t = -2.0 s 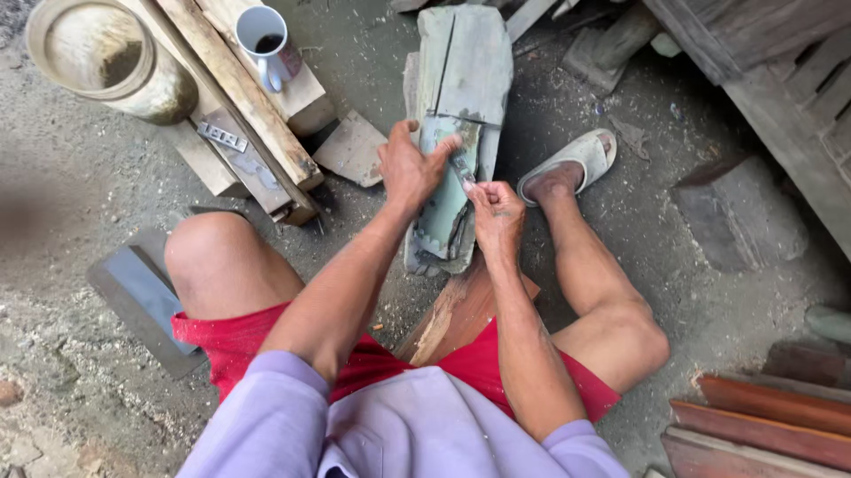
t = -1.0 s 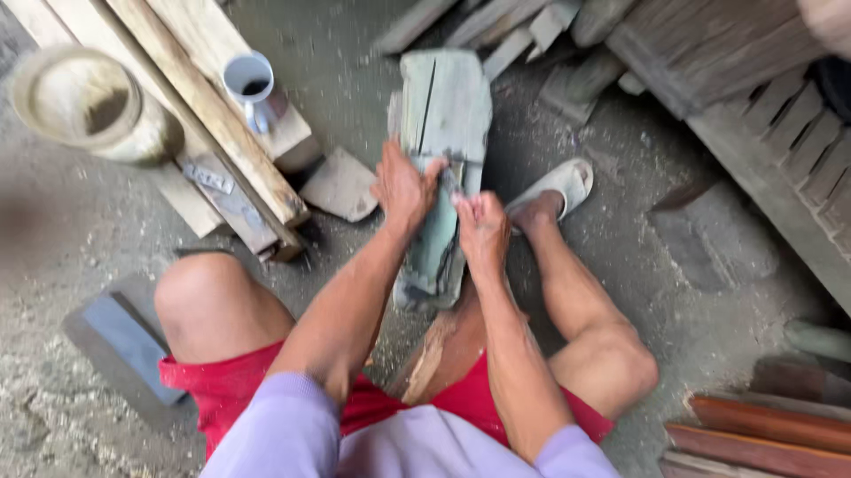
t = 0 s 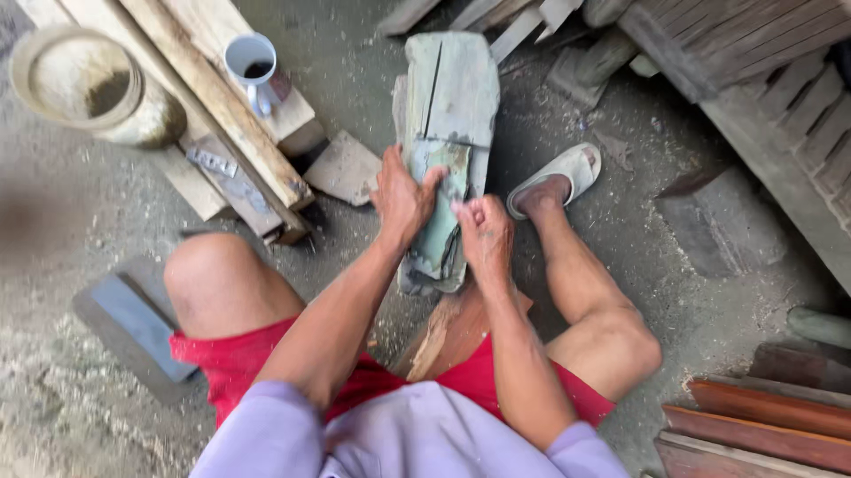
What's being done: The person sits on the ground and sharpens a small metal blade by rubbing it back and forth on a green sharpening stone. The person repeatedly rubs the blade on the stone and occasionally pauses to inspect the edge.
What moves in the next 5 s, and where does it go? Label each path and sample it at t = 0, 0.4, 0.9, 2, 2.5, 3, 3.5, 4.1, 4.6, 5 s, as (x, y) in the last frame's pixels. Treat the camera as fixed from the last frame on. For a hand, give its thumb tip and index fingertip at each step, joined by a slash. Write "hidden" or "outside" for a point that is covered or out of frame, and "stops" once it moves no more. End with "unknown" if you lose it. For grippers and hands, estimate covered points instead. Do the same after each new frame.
small slotted metal blade: (449, 191) (453, 167) (450, 175) (447, 269) (427, 256) (418, 267) (421, 267) (426, 187) (432, 169) (428, 193)
left hand: (443, 179)/(395, 154) (445, 157)/(395, 131) (446, 168)/(392, 140) (430, 262)/(436, 258) (404, 239)/(412, 253) (397, 235)/(403, 252) (402, 229)/(404, 244) (399, 177)/(404, 203) (420, 173)/(403, 173) (403, 216)/(396, 219)
right hand: (452, 214)/(465, 221) (456, 196)/(472, 206) (452, 202)/(471, 213) (477, 276)/(464, 288) (446, 258)/(450, 251) (444, 256)/(437, 255) (442, 256)/(438, 255) (446, 207)/(445, 205) (452, 190)/(448, 192) (448, 215)/(449, 214)

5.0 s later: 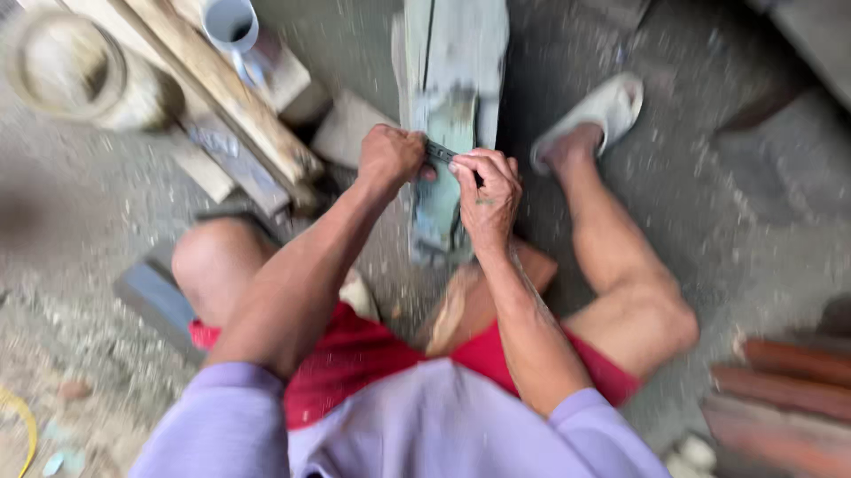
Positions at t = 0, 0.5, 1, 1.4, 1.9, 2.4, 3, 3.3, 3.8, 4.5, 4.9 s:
small slotted metal blade: (440, 153) (439, 124) (449, 110) (457, 132) (467, 139) (479, 116) (464, 176) (465, 125) (464, 120) (469, 211) (487, 226)
left hand: (418, 178)/(411, 182) (423, 151)/(409, 152) (451, 120)/(420, 117) (448, 111)/(395, 96) (457, 132)/(403, 98) (465, 105)/(407, 76) (460, 146)/(397, 110) (457, 120)/(392, 85) (455, 120)/(389, 91) (462, 174)/(402, 135) (456, 217)/(463, 213)
right hand: (459, 177)/(460, 175) (460, 158)/(458, 159) (466, 127)/(467, 125) (473, 151)/(484, 152) (477, 170)/(488, 179) (482, 152)/(496, 165) (470, 186)/(482, 198) (471, 157)/(490, 169) (470, 152)/(484, 163) (488, 212)/(490, 208) (517, 234)/(492, 235)

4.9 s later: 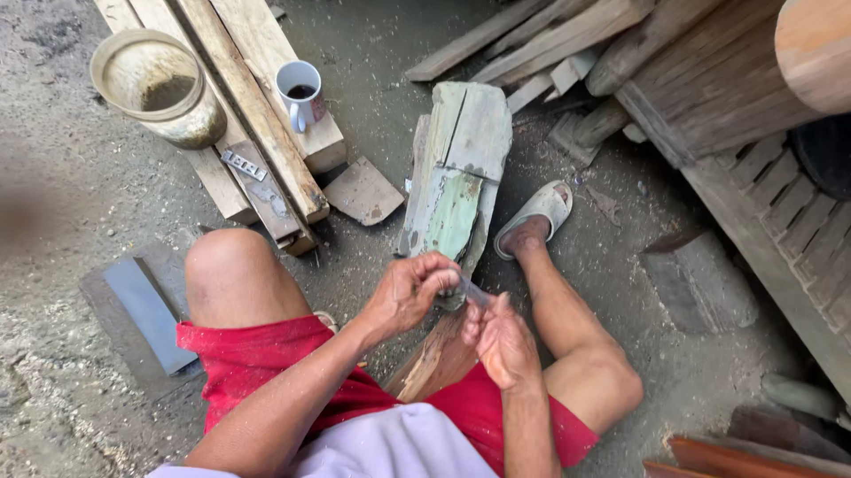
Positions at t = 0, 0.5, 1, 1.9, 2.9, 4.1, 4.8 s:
small slotted metal blade: (472, 291) (443, 281) (438, 291) (436, 300) (433, 275) (433, 278) (443, 208)
left hand: (451, 276)/(455, 275) (427, 261)/(436, 278) (424, 261)/(427, 285) (431, 268)/(428, 277) (419, 272)/(410, 271) (425, 262)/(417, 275) (421, 227)/(413, 235)
right hand: (495, 304)/(472, 302) (459, 289)/(461, 279) (460, 281)/(457, 278) (460, 278)/(457, 275) (457, 269)/(453, 269) (456, 274)/(452, 275) (460, 230)/(459, 229)

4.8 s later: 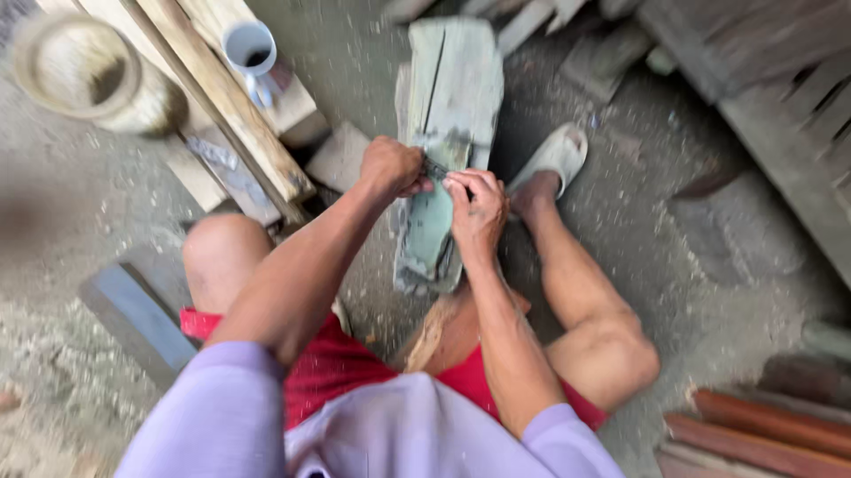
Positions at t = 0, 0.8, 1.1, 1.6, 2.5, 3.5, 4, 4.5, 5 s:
small slotted metal blade: (436, 171) (443, 234) (455, 202) (459, 205) (454, 221) (440, 260) (446, 232) (456, 190) (462, 168)
left hand: (417, 193)/(410, 201) (437, 204)/(404, 176) (437, 190)/(402, 154) (445, 193)/(412, 158) (448, 199)/(398, 158) (445, 223)/(396, 181) (447, 206)/(394, 162) (451, 184)/(398, 144) (457, 164)/(398, 126)
right hand: (454, 197)/(453, 196) (458, 239)/(462, 244) (465, 237)/(467, 242) (466, 230)/(472, 243) (460, 234)/(467, 243) (449, 240)/(456, 255) (451, 238)/(459, 252) (458, 222)/(467, 238) (460, 202)/(475, 219)

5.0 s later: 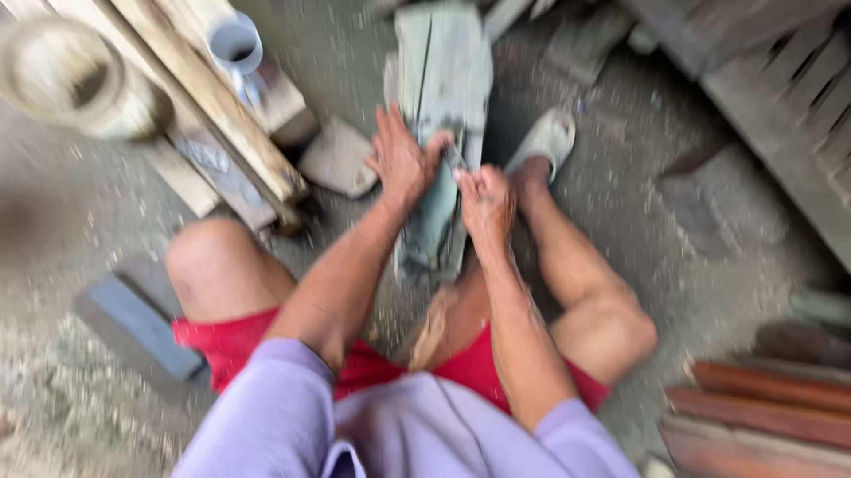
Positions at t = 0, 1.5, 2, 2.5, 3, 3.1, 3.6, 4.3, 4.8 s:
small slotted metal blade: (453, 157) (430, 185) (428, 163) (417, 206) (423, 255) (425, 244) (429, 207) (424, 288) (419, 305)
left hand: (448, 154)/(387, 119) (416, 205)/(402, 210) (410, 193)/(400, 202) (396, 196)/(401, 218) (409, 211)/(407, 233) (415, 222)/(402, 226) (407, 208)/(419, 194) (397, 280)/(406, 275) (395, 292)/(402, 284)
right hand: (454, 191)/(469, 207) (453, 207)/(448, 205) (450, 197)/(445, 198) (439, 216)/(436, 215) (445, 238)/(441, 237) (443, 235)/(440, 235) (462, 210)/(463, 204) (451, 294)/(467, 289) (435, 327)/(460, 314)

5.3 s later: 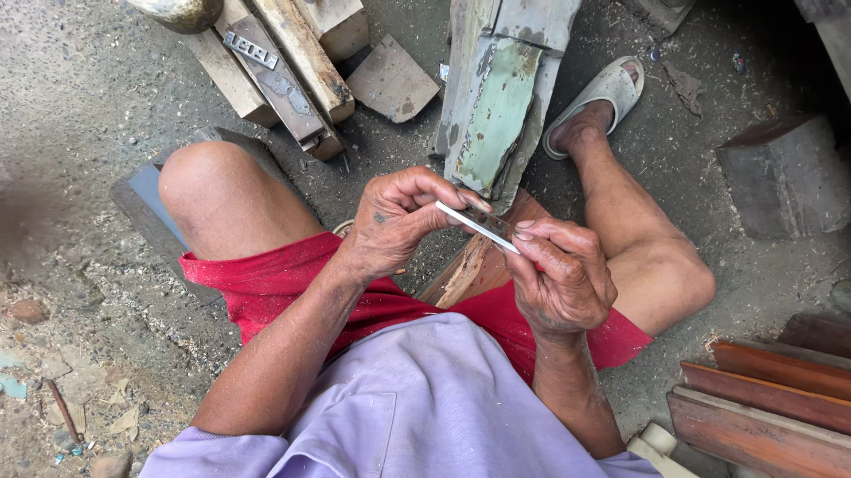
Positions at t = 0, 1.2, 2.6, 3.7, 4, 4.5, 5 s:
small slotted metal blade: (479, 227) (490, 192) (493, 87) (494, 157) (517, 90) (519, 99) (548, 174)
left hand: (451, 213)/(456, 205) (460, 175)/(471, 193) (481, 105)/(468, 123) (503, 124)/(442, 78) (521, 72)/(461, 33) (524, 65)/(457, 26) (529, 185)/(537, 142)
right hand: (506, 233)/(525, 238) (506, 206)/(524, 193) (512, 117)/(513, 113) (500, 163)/(508, 176) (514, 122)/(523, 140) (511, 131)/(522, 146) (558, 193)/(534, 213)

